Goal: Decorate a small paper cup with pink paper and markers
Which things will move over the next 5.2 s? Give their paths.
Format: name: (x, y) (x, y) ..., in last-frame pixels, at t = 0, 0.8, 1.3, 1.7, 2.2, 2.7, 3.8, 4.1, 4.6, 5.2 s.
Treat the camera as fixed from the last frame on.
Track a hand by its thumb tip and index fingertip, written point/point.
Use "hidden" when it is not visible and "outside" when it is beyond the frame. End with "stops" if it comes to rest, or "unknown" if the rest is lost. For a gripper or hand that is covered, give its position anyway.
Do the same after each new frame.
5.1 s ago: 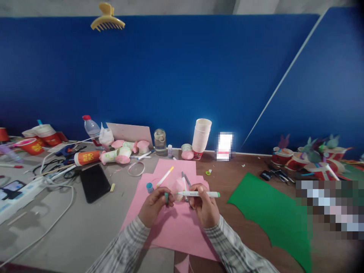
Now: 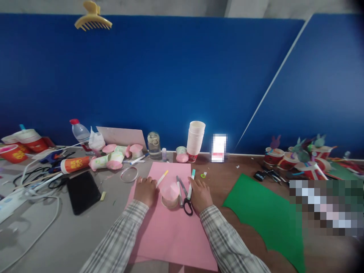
white marker with yellow end: (160, 180) (180, 218) (174, 213) (169, 208) (164, 203) (161, 201) (188, 209) (195, 211) (192, 210) (191, 210)
yellow marker cap: (166, 173) (192, 204) (184, 206) (213, 186) (187, 196) (188, 202) (188, 202) hidden hidden hidden
left hand: (157, 189)/(158, 187) (184, 223)/(191, 215) (181, 214)/(186, 221) (197, 242)/(194, 262) (164, 200)/(164, 194) (159, 198)/(159, 193) (177, 205)/(162, 180) (174, 204)/(163, 181) stops
right hand: (193, 192)/(188, 178) (187, 211)/(180, 211) (181, 209)/(170, 216) (210, 185)/(200, 198) (182, 197)/(181, 197) (169, 230)/(165, 213) unknown

